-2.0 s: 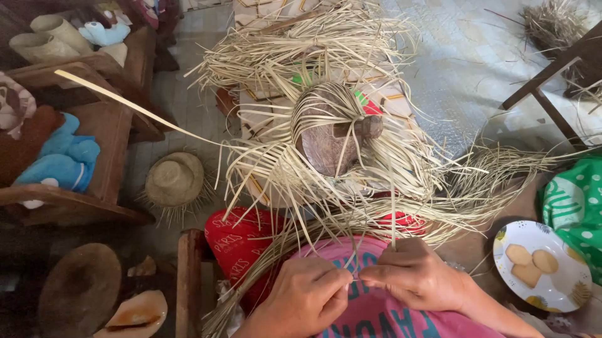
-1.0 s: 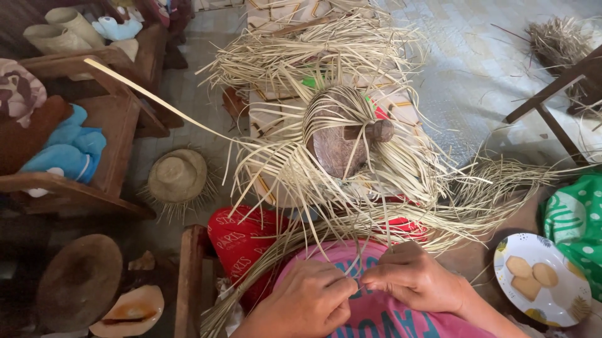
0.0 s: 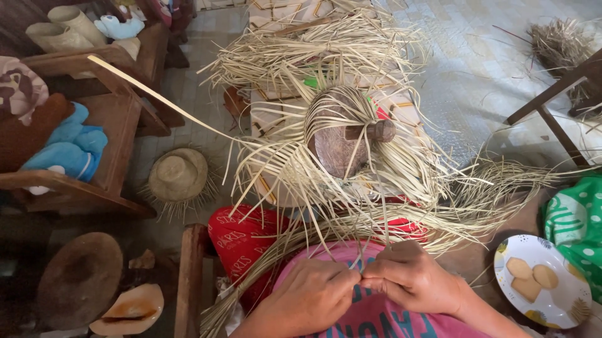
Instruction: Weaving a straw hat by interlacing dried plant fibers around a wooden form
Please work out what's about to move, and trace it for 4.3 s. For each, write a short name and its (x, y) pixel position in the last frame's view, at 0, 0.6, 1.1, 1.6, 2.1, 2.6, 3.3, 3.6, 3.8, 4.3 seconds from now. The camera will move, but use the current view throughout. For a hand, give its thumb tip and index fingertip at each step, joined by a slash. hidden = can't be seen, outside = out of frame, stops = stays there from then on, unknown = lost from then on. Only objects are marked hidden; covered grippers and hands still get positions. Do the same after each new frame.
thin dried straw strip: (361, 275) (359, 277) (326, 272) (353, 285) (352, 264) (361, 257) (371, 252) (380, 256) (376, 257) (368, 246)
left hand: (344, 284)/(344, 288) (348, 284)/(338, 292) (271, 264)/(268, 286) (337, 299)/(336, 280) (337, 277)/(337, 271) (345, 279)/(346, 270) (358, 250)/(366, 245) (369, 268)/(376, 250) (372, 280)/(376, 258) (371, 255)/(362, 223)
right hand: (366, 283)/(365, 275) (366, 287)/(361, 281) (370, 285)/(363, 282) (365, 291)/(363, 285) (390, 262)/(385, 248) (385, 241)/(375, 241) (392, 268)/(373, 249) (382, 266)/(368, 262) (385, 260)/(386, 276) (383, 248)/(376, 251)

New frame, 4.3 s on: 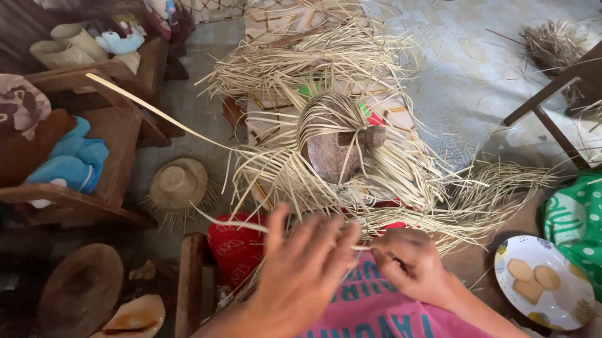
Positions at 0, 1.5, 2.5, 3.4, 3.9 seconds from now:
thin dried straw strip: (362, 248) (343, 280) (578, 228) hidden hidden
left hand: (362, 256)/(352, 224) (304, 237)/(313, 235) (217, 287)/(227, 270) (260, 277)/(259, 263) (278, 275)/(281, 264)
right hand: (376, 249)/(370, 253) (374, 248)/(368, 243) (575, 248)/(567, 246) (485, 299)/(485, 303) (459, 240)/(474, 252)

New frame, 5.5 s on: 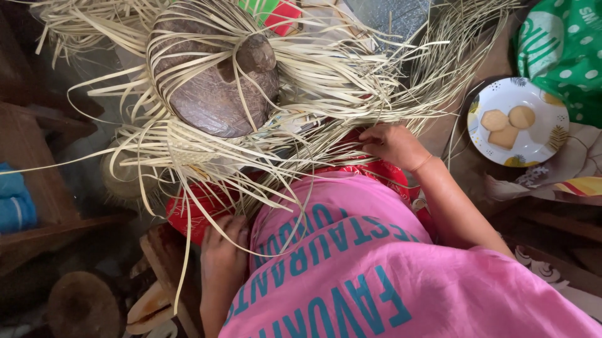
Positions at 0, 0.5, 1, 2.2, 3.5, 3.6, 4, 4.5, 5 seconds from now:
long pale straw strip: hidden (383, 136) hidden (246, 253) (283, 256) (284, 262) (249, 248) (200, 235) (269, 236)
left hand: (243, 233)/(242, 217) (253, 231)/(243, 206) (235, 324)/(246, 308) outside/(216, 328) (273, 291)/(268, 274) (268, 298)/(267, 283) outside/(103, 330) outside (240, 271)/(249, 243)
right hand: (366, 147)/(361, 141) (409, 124)/(402, 125) (499, 126)/(497, 122) (275, 242)/(280, 241) (296, 257)/(294, 252) (299, 257)/(306, 258) (354, 190)/(362, 197) (418, 77)/(421, 89) (284, 245)/(274, 224)

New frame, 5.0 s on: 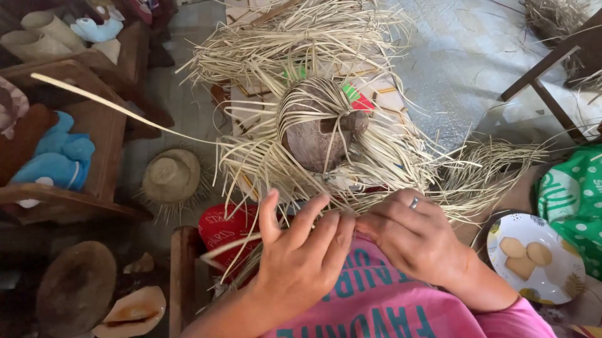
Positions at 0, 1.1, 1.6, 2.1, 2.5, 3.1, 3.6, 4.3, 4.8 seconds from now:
long pale straw strip: (356, 223) (410, 174) (389, 188) (425, 202) (277, 222) (256, 190) (249, 204) (281, 174) (272, 194)
left hand: (342, 230)/(348, 219) (220, 216)/(233, 209) (350, 201)/(352, 196) (333, 272)/(338, 282) (252, 239)/(249, 253) (191, 259)/(196, 274) (212, 223)/(213, 230) (125, 228)/(136, 209) (234, 199)/(226, 199)
right hand: (366, 231)/(360, 218) (424, 148)/(426, 140) (349, 188)/(354, 182) (501, 113)/(496, 121) (298, 227)/(287, 204) (313, 133)/(330, 142) (278, 184)/(264, 178) (296, 177)/(297, 179) (282, 198)/(285, 209)

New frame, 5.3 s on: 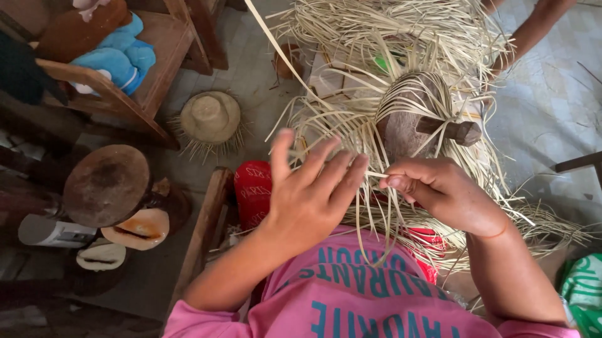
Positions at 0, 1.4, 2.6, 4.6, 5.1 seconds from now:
long pale straw strip: (375, 175) (372, 166) (386, 174) (401, 143) (382, 138)
left hand: (352, 170)/(358, 161) (339, 167)/(344, 169) (339, 175)/(355, 172) (335, 170)/(346, 169) (322, 171)/(330, 171)
right hand: (392, 180)/(384, 188) (404, 172)/(400, 162) (426, 180)/(418, 177) (489, 118)/(481, 107) (444, 113)/(439, 114)

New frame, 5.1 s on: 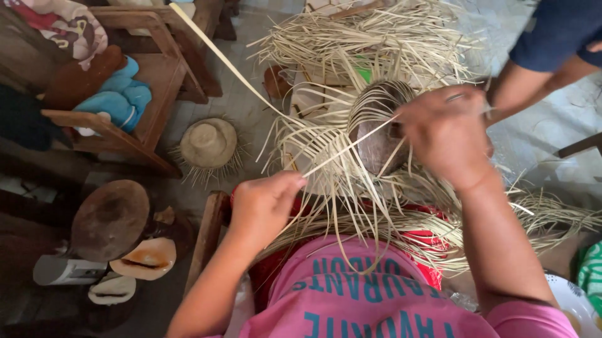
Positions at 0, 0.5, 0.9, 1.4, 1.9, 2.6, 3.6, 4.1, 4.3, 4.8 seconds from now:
long pale straw strip: (350, 146) (337, 174) (332, 170) (342, 173) (322, 173) (318, 152) (290, 180) (300, 165) (311, 156) (311, 158)
left hand: (297, 184)/(305, 183) (316, 184)/(317, 192) (286, 181)/(287, 184) (292, 178)/(290, 192) (276, 182)/(262, 198) (299, 168)/(310, 157) (276, 210)/(277, 207) (290, 190)/(289, 171) (308, 164)/(304, 152) (309, 165)/(310, 159)
right hand: (405, 116)/(402, 118) (358, 167)/(356, 169) (381, 169)/(374, 162) (391, 160)/(389, 166) (369, 158)/(365, 156) (331, 138)/(337, 138) (314, 150)/(319, 153) (318, 150)/(323, 153) stops

